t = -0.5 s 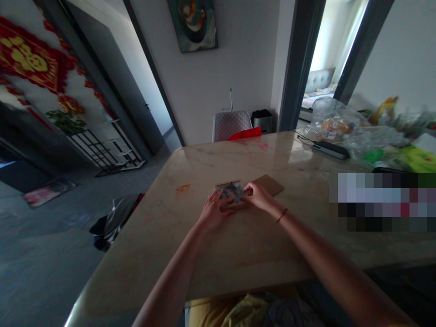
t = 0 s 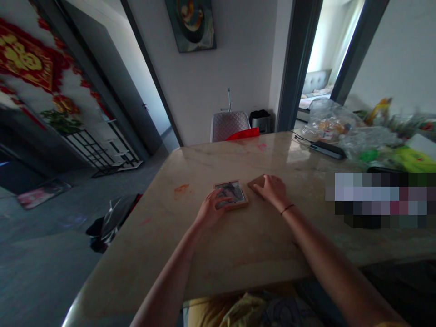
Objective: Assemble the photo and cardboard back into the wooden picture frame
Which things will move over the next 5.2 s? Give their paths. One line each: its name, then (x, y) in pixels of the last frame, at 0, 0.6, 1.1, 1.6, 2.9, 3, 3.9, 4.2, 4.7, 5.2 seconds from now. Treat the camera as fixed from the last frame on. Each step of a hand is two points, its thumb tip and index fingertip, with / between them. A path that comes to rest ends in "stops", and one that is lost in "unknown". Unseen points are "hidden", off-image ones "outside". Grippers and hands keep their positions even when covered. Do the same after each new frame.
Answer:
brown cardboard backing with stand: (263, 186) (257, 185) (238, 184) (223, 188) (231, 184) (229, 185) (230, 187) (230, 191) stops
left hand: (228, 205)/(230, 199) (227, 205)/(227, 196) (228, 199)/(224, 189) (218, 191)/(209, 182) (219, 191)/(216, 186) (218, 190)/(215, 187) (217, 195)/(217, 197) (218, 199)/(215, 193) stops
right hand: (255, 185)/(264, 178) (262, 175)/(259, 172) (249, 176)/(248, 173) (230, 197)/(232, 182) (242, 180)/(245, 177) (242, 181)/(244, 176) (242, 184)/(239, 175) (242, 187)/(239, 179) (240, 189)/(234, 187) (237, 192)/(234, 185)

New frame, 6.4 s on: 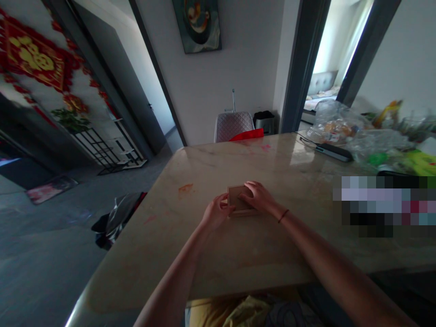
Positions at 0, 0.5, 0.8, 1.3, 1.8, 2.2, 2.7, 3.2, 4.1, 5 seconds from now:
wooden picture frame: (242, 200) (242, 200) (242, 199) (243, 200) (243, 200) (243, 199) (241, 196) (237, 190) (234, 189) (233, 186)
brown cardboard backing with stand: (241, 198) (241, 198) (241, 198) (242, 199) (242, 199) (243, 198) (241, 195) (237, 189) (234, 189) (233, 185)
left hand: (234, 206)/(230, 193) (236, 208)/(231, 194) (238, 217)/(231, 195) (237, 218)/(231, 195) (237, 218)/(232, 195) (237, 218)/(229, 194) (237, 214)/(231, 199) (234, 202)/(225, 189) (225, 199)/(222, 188) (224, 196)/(220, 190)
right hand: (240, 195)/(243, 185) (237, 199)/(242, 185) (240, 214)/(242, 185) (246, 218)/(242, 185) (246, 219)/(242, 186) (252, 185)/(254, 181) (251, 190)/(259, 198) (245, 190)/(248, 183) (242, 195)/(247, 179) (239, 194)/(248, 195)

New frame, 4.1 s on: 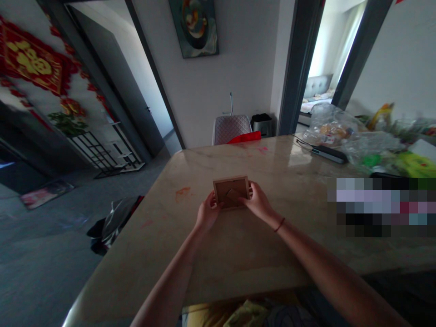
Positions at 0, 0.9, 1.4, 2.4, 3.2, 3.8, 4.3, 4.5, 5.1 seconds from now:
left hand: (223, 203)/(220, 192) (221, 199)/(218, 193) (221, 199)/(218, 196) (217, 200)/(213, 207) (216, 200)/(208, 180) (221, 206)/(219, 201) (228, 207)/(226, 205) (229, 208)/(229, 205) (211, 189)/(216, 186)
right hand: (240, 198)/(244, 182) (237, 197)/(246, 198) (240, 194)/(244, 191) (246, 195)/(251, 201) (245, 196)/(243, 177) (236, 197)/(248, 205) (239, 191)/(241, 177) (238, 193)/(244, 176) (233, 200)/(234, 183)

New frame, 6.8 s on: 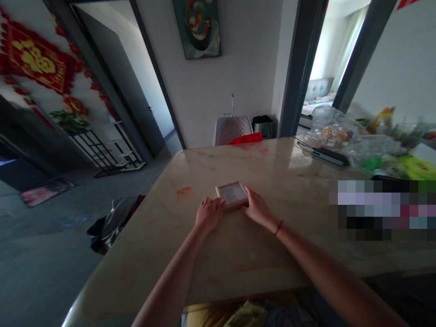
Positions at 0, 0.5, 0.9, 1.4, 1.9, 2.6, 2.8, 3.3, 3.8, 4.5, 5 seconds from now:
wooden picture frame: (232, 195) (235, 192) (229, 193) (229, 193) (229, 193) (229, 192) (228, 192) (228, 192) (227, 190) (228, 180) (231, 181)
small printed photo: (232, 193) (235, 190) (229, 190) (229, 190) (229, 190) (229, 191) (228, 190) (228, 190) (227, 188) (228, 180) (231, 181)
left hand: (223, 202)/(222, 201) (225, 206)/(224, 194) (215, 199)/(214, 201) (201, 186)/(205, 209) (219, 195)/(217, 210) (220, 200)/(216, 198) (216, 197)/(217, 202) (215, 197)/(215, 197) (215, 199)/(214, 195) (217, 198)/(213, 183) (217, 197)/(214, 181)
right hand: (242, 207)/(242, 186) (243, 202)/(245, 185) (240, 197)/(246, 201) (261, 176)/(263, 200) (234, 202)/(245, 216) (239, 199)/(239, 199) (240, 197)/(237, 196) (242, 195)/(242, 192) stops

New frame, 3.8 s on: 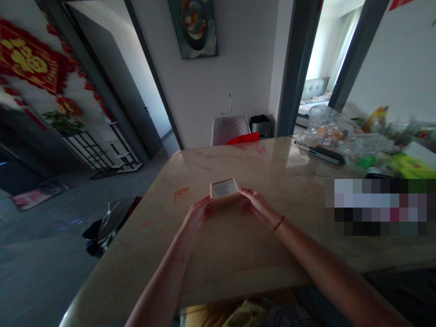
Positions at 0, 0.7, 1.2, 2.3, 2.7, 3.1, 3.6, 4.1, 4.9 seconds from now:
wooden picture frame: (225, 191) (225, 181) (228, 182) (224, 188) (227, 188) (225, 189) (223, 186) (229, 183) (225, 192)
left hand: (213, 199)/(212, 196) (214, 198)/(210, 184) (214, 197)/(211, 182) (225, 205)/(232, 195) (225, 203)/(231, 193) (224, 203)/(230, 194) (219, 201)/(221, 190) (222, 201)/(217, 195) (222, 200)/(218, 195)
right hand: (240, 193)/(241, 190) (239, 194)/(237, 190) (239, 193)/(239, 192) (235, 195)/(239, 199) (239, 190)/(238, 193) (238, 192)/(237, 195) (242, 186)/(239, 194) (241, 189)/(238, 190) (237, 191)/(236, 191)

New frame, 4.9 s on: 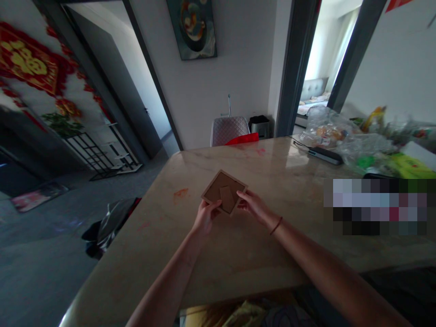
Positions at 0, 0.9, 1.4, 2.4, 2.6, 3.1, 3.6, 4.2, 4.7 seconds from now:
wooden picture frame: (224, 193) (234, 200) (238, 204) (232, 200) (229, 198) stops
brown cardboard backing with stand: (224, 193) (234, 200) (238, 204) (232, 200) (229, 198) (230, 197) (234, 192) (240, 188) (245, 185)
left hand: (221, 200)/(217, 196) (229, 207)/(226, 198) (232, 210)/(231, 200) (228, 206)/(226, 198) (225, 204)/(224, 196) stops
right hand: (236, 192)/(235, 192) (244, 185)/(241, 186) (241, 188)/(244, 185) (236, 195)/(238, 186) (232, 202)/(232, 194) (235, 200)/(232, 193) (239, 195)/(235, 189) (245, 190)/(243, 186) (249, 187)/(247, 185)

